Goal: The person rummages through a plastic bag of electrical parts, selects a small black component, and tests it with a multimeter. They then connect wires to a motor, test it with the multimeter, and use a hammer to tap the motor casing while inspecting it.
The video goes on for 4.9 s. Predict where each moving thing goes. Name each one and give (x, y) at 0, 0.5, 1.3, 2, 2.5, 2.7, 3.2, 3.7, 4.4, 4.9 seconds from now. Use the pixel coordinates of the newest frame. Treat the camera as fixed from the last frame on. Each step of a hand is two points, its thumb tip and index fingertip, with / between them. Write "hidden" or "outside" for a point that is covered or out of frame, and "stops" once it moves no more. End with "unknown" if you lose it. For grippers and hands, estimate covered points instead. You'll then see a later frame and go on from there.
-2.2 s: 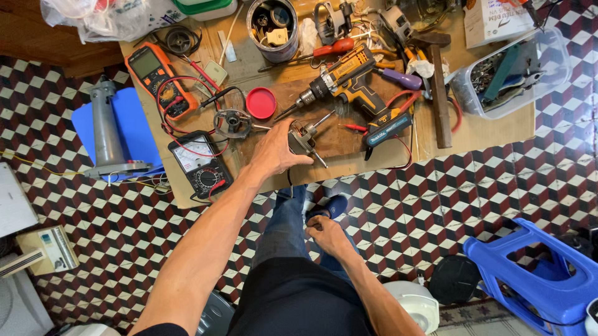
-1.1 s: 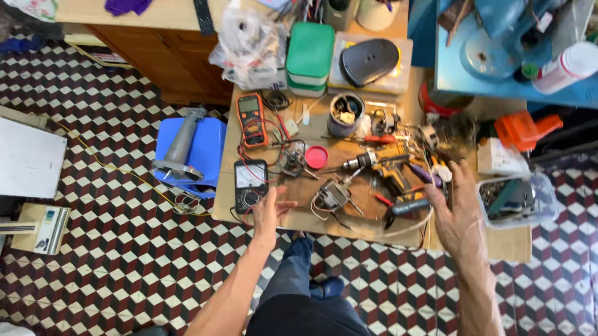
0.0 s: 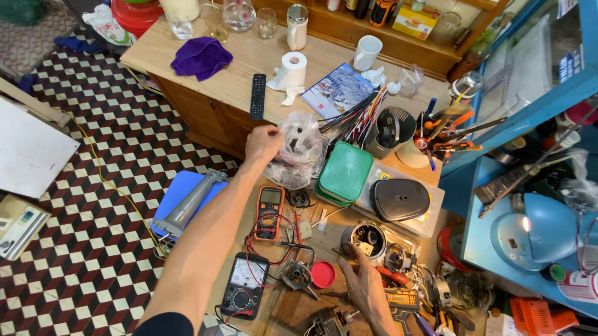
clear plastic bag of black capacitors: (292, 170) (292, 170) (297, 153) (301, 148) (300, 145) (293, 146) (308, 158) (300, 147) stops
clear plastic bag of wired parts: (299, 138) (291, 133) (362, 155) (376, 154) stops
left hand: (282, 131)/(279, 130) (292, 159)/(294, 152) (275, 155)/(272, 150) (294, 161)/(288, 149) (273, 142)/(272, 148) (294, 170)/(297, 161) (298, 165)/(292, 156) (273, 117)/(266, 118) (264, 145)/(268, 131) (268, 149)/(271, 133)
right hand: (340, 258)/(350, 241) (296, 145)/(299, 130) (356, 157)/(385, 144) (322, 135)/(325, 117) (320, 163)/(328, 157) (314, 142)/(312, 145) (326, 168)/(329, 152) (311, 153)/(309, 153) (306, 180)/(302, 177) (311, 156)/(314, 165)

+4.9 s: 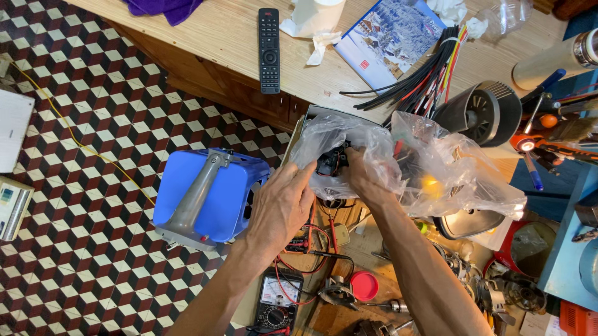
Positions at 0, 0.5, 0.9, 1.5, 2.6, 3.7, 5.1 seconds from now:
clear plastic bag of black capacitors: (341, 154) (344, 161) (346, 161) (350, 157) (347, 155) (350, 149) (354, 151)
left hand: (307, 186)/(311, 160) (310, 187)/(315, 164) (303, 181)/(311, 159) (295, 184)/(300, 154) (290, 185)/(290, 151) (345, 173)/(349, 162) (336, 128)/(343, 115)
right hand: (350, 154)/(351, 162) (358, 162)/(355, 169) (380, 155)/(367, 172) (328, 173)/(330, 158) (318, 170)/(329, 155) (369, 175)/(362, 178) (393, 176)/(429, 141)

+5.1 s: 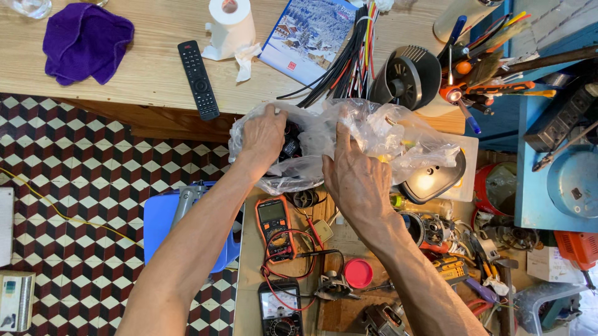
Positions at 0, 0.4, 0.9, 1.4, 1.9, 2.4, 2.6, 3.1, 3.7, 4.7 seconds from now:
clear plastic bag of black capacitors: (290, 147) (283, 150) (285, 155) (284, 155) (287, 158) (308, 173) (352, 226) outside outside (443, 329)
left hand: (279, 130)/(281, 116) (273, 140)/(278, 128) (283, 182)/(279, 179) (270, 162)/(267, 164) (267, 159)/(266, 156) (273, 130)/(263, 149) (283, 149)/(261, 182) (393, 333)/(381, 323) outside (367, 278)/(362, 263)
right hand: (326, 160)/(346, 118) (325, 160)/(350, 114) (329, 158)/(359, 112) (331, 167)/(353, 129) (330, 169)/(357, 126) (348, 168)/(368, 126) (424, 208)/(462, 169) outside outside/(494, 315) (441, 314)/(436, 296)

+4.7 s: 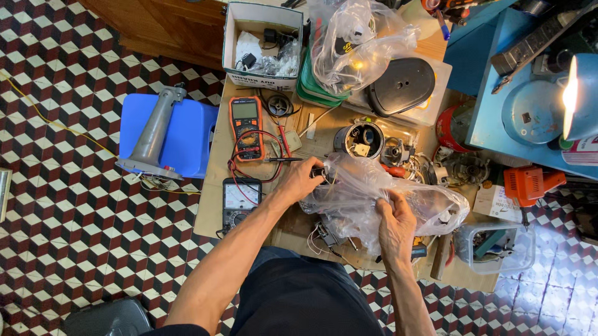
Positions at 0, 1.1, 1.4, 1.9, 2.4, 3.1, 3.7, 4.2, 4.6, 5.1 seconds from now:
clear plastic bag of black capacitors: (374, 198) (383, 209) (383, 209) (383, 208) (386, 194) (386, 194) (389, 204) (396, 203) (378, 201) (372, 195)
gray capacitor with wire leads: hidden (342, 172) (332, 164) (285, 143) (401, 213) (450, 241) (391, 212) hidden hidden hidden
left hand: (323, 177)/(321, 164) (368, 206)/(353, 179) (322, 171)/(325, 172) (278, 154)/(290, 156) (394, 228)/(387, 203) (360, 216)/(347, 186) (339, 179)/(338, 184) (347, 193)/(346, 192) (321, 183)/(316, 182) (331, 190)/(328, 187)
right hand: (381, 200)/(381, 188) (413, 216)/(410, 209) (407, 218)/(404, 211) (400, 217)/(396, 211) (428, 216)/(405, 203) (469, 229)/(437, 224) (400, 199)/(371, 202) (349, 214)/(357, 195) (433, 204)/(433, 203) (321, 184)/(320, 176)

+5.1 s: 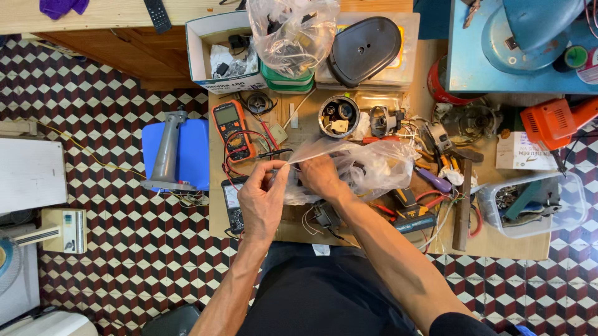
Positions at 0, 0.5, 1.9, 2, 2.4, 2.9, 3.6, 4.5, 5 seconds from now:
clear plastic bag of black capacitors: (348, 170) (327, 170) (324, 169) (327, 170) (343, 166) stops
black capacitor with pale wire leads: hidden (320, 161) (371, 160) (371, 163) (365, 178) (374, 201) (393, 230) (446, 172) (454, 159)
left hand: (286, 170)/(285, 168) (272, 153)/(269, 154) (273, 161)/(272, 162) (277, 160)/(275, 161) (364, 185)/(365, 175) (370, 204)/(373, 189) (386, 236)/(394, 217) (444, 166)/(454, 153) (455, 154)/(461, 142)
right hand: (306, 170)/(304, 163) (326, 175)/(328, 155) (386, 164)/(384, 165) (385, 166)/(381, 168) (382, 185)/(368, 190) (392, 207)/(385, 192) (410, 226)/(403, 221) (463, 170)/(450, 168) (469, 162)/(458, 160)

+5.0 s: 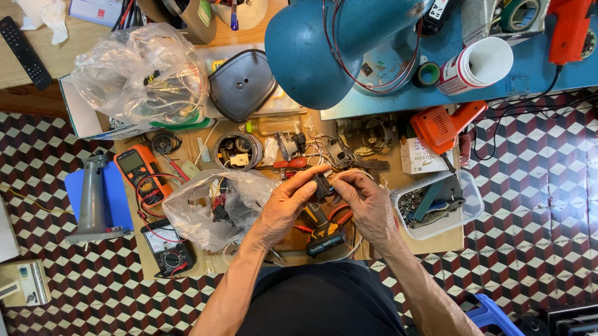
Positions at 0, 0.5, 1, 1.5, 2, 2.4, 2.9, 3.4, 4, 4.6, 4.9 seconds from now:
clear plastic bag of black capacitors: (222, 205) (222, 205) (222, 205) (222, 205) (222, 205) (222, 205) (222, 205) (224, 197) (224, 196) (233, 190) (217, 191)
black capacitor with pale wire leads: (322, 186) (319, 186) (321, 186) (320, 191) (320, 197) (323, 203) (302, 224) hidden hidden hidden hidden
left hand: (313, 185)/(326, 169) (311, 187)/(318, 169) (312, 196)/(313, 174) (311, 203)/(311, 179) (311, 209)/(310, 185) (316, 215)/(317, 192) (222, 207)/(162, 203) (158, 209)/(171, 213) (164, 210)/(169, 212) (157, 211)/(164, 211) (154, 206)/(162, 205)
right hand: (339, 186)/(333, 184) (341, 179)/(331, 174) (336, 188)/(336, 170) (335, 197)/(335, 177) (334, 203)/(335, 182) (339, 209)/(340, 186) (302, 235)/(307, 219) (227, 191)/(234, 181) (226, 182)/(219, 167) (221, 184)/(220, 180) (214, 195)/(213, 185)

